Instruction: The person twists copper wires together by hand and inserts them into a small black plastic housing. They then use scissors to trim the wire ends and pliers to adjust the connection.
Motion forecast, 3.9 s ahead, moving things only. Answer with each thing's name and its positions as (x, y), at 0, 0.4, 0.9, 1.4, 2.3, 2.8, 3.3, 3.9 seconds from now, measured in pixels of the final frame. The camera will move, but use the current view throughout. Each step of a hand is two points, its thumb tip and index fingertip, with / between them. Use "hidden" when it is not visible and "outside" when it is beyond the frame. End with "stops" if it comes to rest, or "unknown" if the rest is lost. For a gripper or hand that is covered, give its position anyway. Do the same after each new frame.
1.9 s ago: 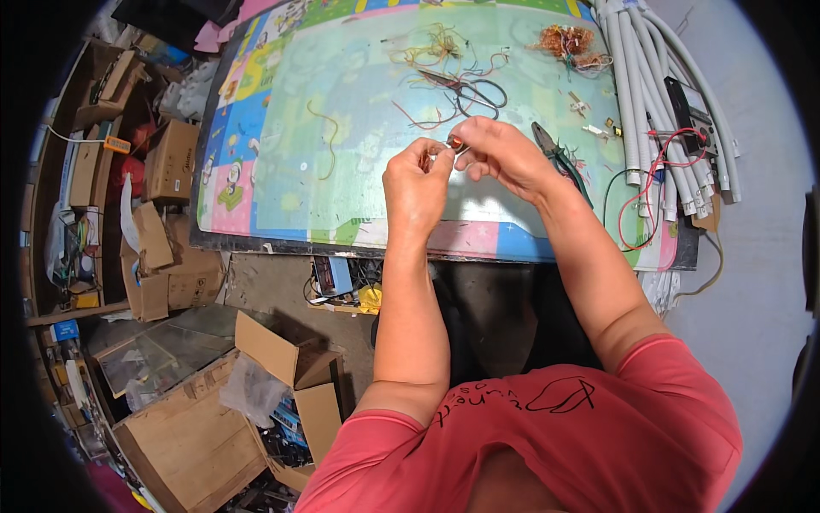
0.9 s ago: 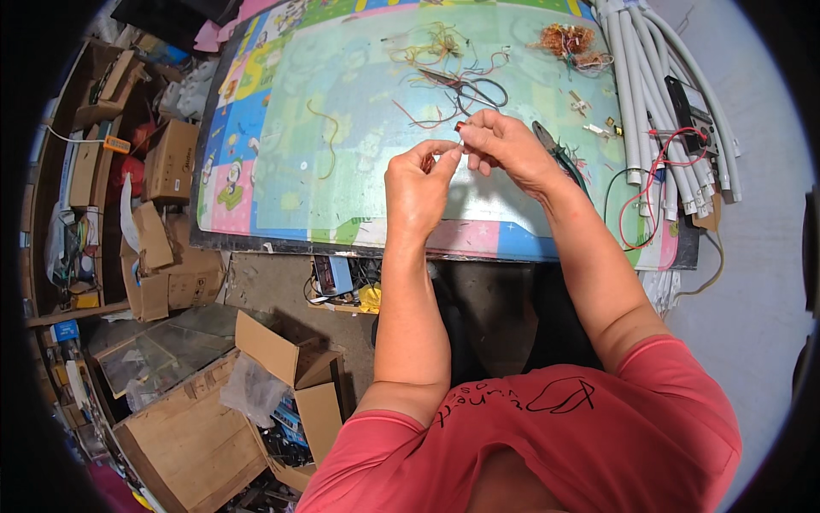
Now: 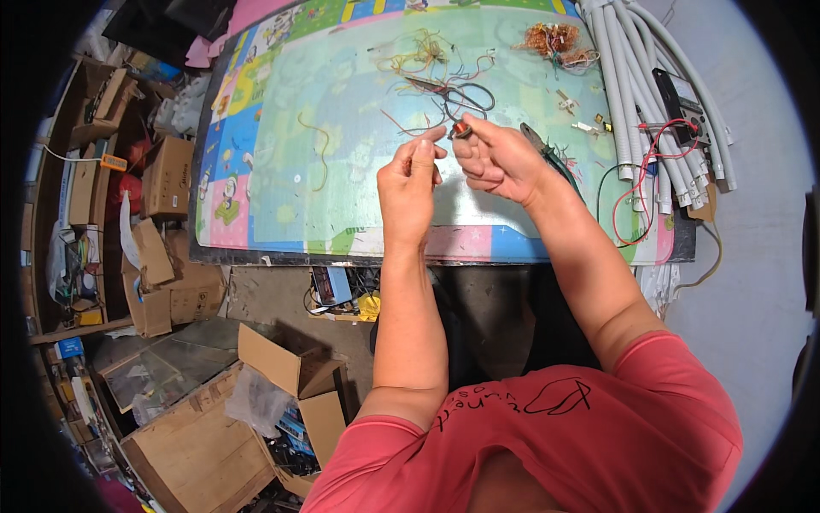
small black bobbin wound with copper wire: (461, 130) (449, 140) (433, 154) (417, 169) (431, 163) (435, 148) (448, 142) (452, 151)
left hand: (431, 140)/(443, 133) (426, 140)/(439, 131) (387, 139)/(409, 139) (354, 145)/(372, 154) (346, 149)/(367, 156) (378, 138)/(398, 148) (400, 141)/(418, 154) (432, 161)/(438, 176)
right hand: (467, 118)/(458, 147) (453, 131)/(450, 140) (455, 136)/(442, 144) (425, 166)/(416, 174) (435, 148)/(428, 164) (445, 134)/(435, 151) (452, 128)/(441, 154) (452, 136)/(458, 153)

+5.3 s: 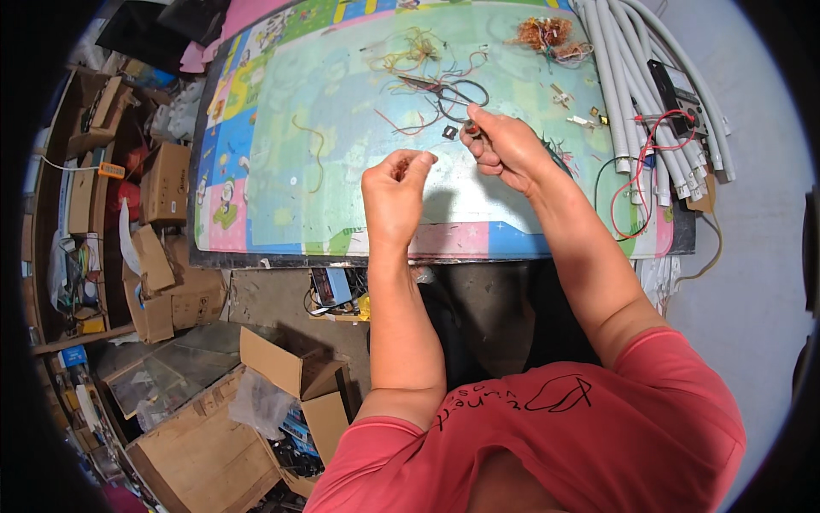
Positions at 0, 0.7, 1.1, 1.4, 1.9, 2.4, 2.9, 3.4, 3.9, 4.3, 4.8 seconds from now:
small black bobbin wound with copper wire: (471, 130) (410, 204) (426, 181) (436, 167) (432, 176) (435, 162) (450, 154) (464, 146) (454, 145) (439, 155) (424, 188)
bundle of thin loose copper wire: (400, 171) (392, 188) (387, 186) (386, 193) (381, 198) hidden hidden hidden hidden hidden (397, 178)
left hand: (427, 154)/(430, 160) (371, 142)/(382, 147) (369, 142)/(383, 146) (348, 149)/(362, 153) (333, 153)/(353, 159) (330, 156)/(345, 169) (332, 157)/(349, 165) (376, 157)/(392, 173) (461, 181)/(452, 192) (399, 143)/(413, 146) (376, 143)/(381, 149)
right hand: (474, 105)/(467, 134) (439, 143)/(440, 164) (416, 181)/(424, 175) (434, 146)/(424, 159) (421, 157)/(417, 170) (440, 139)/(431, 145) (438, 167)/(440, 166) (460, 133)/(455, 127) (457, 153)/(450, 130) (443, 150)/(434, 138) (428, 177)/(414, 173)

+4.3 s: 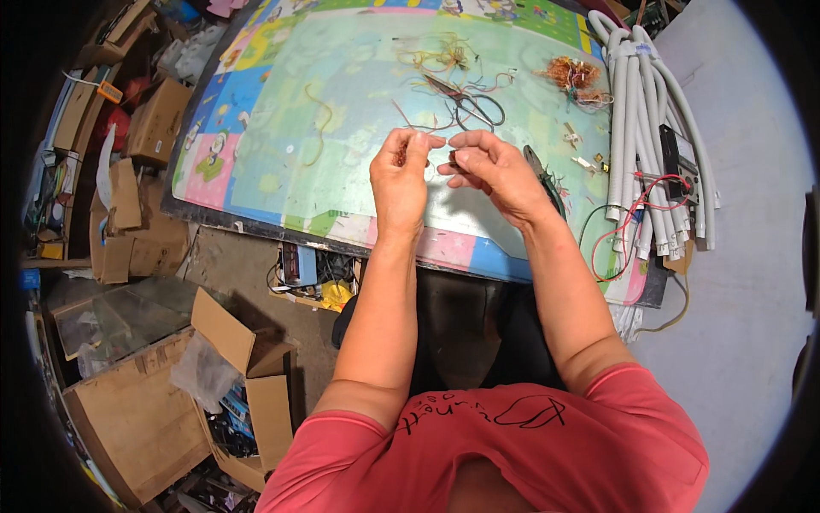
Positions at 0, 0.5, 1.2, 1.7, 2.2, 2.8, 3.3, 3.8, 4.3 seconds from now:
small black bobbin wound with copper wire: (455, 159) (433, 187) (452, 165) (461, 149) (466, 159) (464, 151) (472, 138) (448, 201) (461, 155)
bundle of thin loose copper wire: hidden (408, 170) hidden hidden (429, 171) (421, 171) (420, 176) (413, 178) hidden
left hand: (421, 136)/(433, 143) (397, 130)/(400, 138) (375, 127)/(384, 140) (418, 134)/(422, 146) (462, 164)/(457, 172) (454, 164)/(454, 174) (458, 178)/(455, 183) (414, 132)/(424, 140) (427, 141)/(430, 153)
right hand: (461, 156)/(453, 142) (442, 176)/(426, 170) (457, 159)/(452, 167) (467, 141)/(467, 149) (469, 144)/(468, 159) (472, 139)/(462, 152) (480, 129)/(467, 149) (443, 177)/(450, 211) (469, 139)/(459, 163)

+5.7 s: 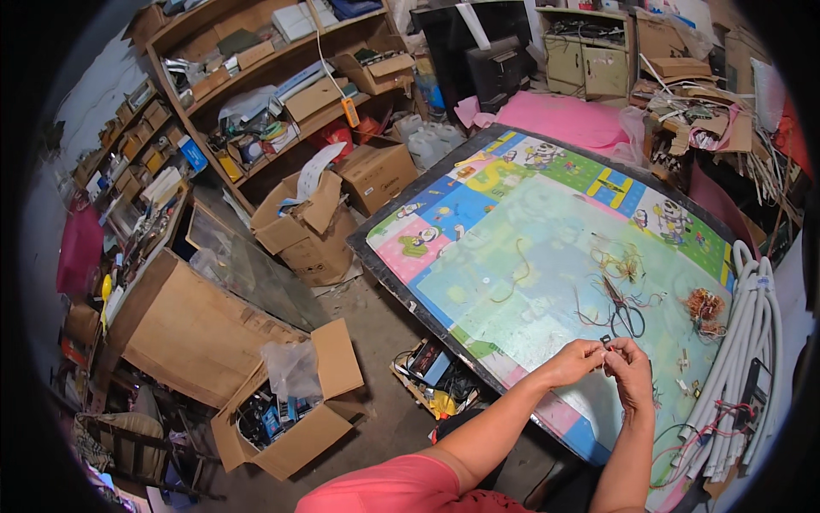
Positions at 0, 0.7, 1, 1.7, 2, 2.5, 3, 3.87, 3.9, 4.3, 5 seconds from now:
small black bobbin wound with copper wire: (606, 350) (608, 351) (618, 349) (622, 345) (612, 348) (594, 354) (577, 359) (594, 358) (595, 358) (602, 358) (598, 350)
left hand: (605, 353)/(597, 364) (597, 355)/(595, 357) (601, 355)/(599, 359) (597, 367)/(596, 373) (598, 378)/(596, 384) (592, 338)/(596, 347) (565, 307)/(568, 319) (582, 324)/(579, 338) (584, 325)/(580, 339) (592, 359)/(586, 364) (593, 352)/(589, 360)
right hand: (613, 350)/(608, 347) (614, 351)/(611, 344) (633, 337)/(616, 348) (621, 338)/(613, 345) (636, 335)/(617, 361) (614, 348)/(609, 348) (581, 348)/(572, 355) (605, 335)/(593, 359) (608, 335)/(594, 360) (611, 337)/(596, 371) (615, 342)/(601, 355)

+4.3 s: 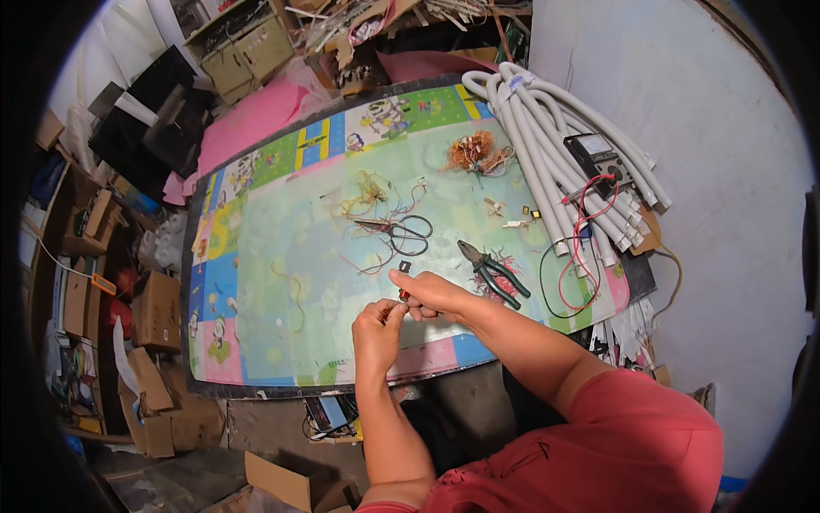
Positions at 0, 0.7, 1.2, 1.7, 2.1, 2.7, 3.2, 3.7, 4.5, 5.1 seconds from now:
small black bobbin wound with copper wire: (405, 294) (393, 294) (410, 287) (416, 275) (408, 283) (396, 296) (385, 306) (402, 304) (403, 299) (403, 295)
left hand: (397, 304)/(399, 311) (390, 300)/(395, 308) (396, 305)/(403, 314) (395, 304)/(402, 312) (395, 306)/(401, 312) (349, 285)/(360, 285) (336, 291)/(347, 294) (344, 291)/(354, 294) (346, 291)/(356, 296) (403, 302)/(404, 308)
right hand: (392, 273)/(413, 307) (399, 273)/(401, 293) (404, 266)/(403, 284) (411, 258)/(407, 276) (403, 268)/(409, 276) (392, 301)/(396, 310) (391, 290)/(390, 303) (393, 292)/(397, 305) (397, 275)/(400, 283) (394, 280)/(401, 294)

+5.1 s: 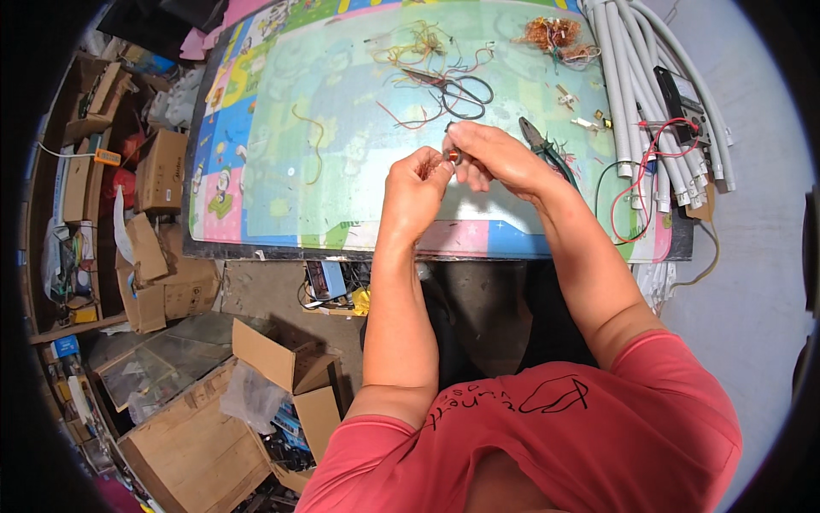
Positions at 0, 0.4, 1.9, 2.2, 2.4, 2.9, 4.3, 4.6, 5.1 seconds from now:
small black bobbin wound with copper wire: (455, 156) hidden (457, 142) (460, 142) (461, 173) hidden (451, 143) (451, 149) (440, 144)
bundle of thin loose copper wire: (427, 168) (404, 160) hidden (425, 163) (414, 163) (416, 168) hidden hidden hidden
left hand: (451, 166)/(449, 173) (424, 151)/(426, 155) (401, 138)/(409, 146) (448, 154)/(443, 158) (439, 162)/(439, 168) (446, 164)/(448, 171) (406, 136)/(423, 144) (432, 148)/(441, 155) (440, 153)/(442, 163)
right hand: (449, 135)/(451, 155) (454, 148)/(461, 167) (458, 126)/(456, 156) (462, 122)/(459, 153) (453, 150)/(466, 181) (463, 148)/(480, 164) (452, 132)/(459, 148) (447, 134)/(458, 157) (463, 124)/(457, 143)

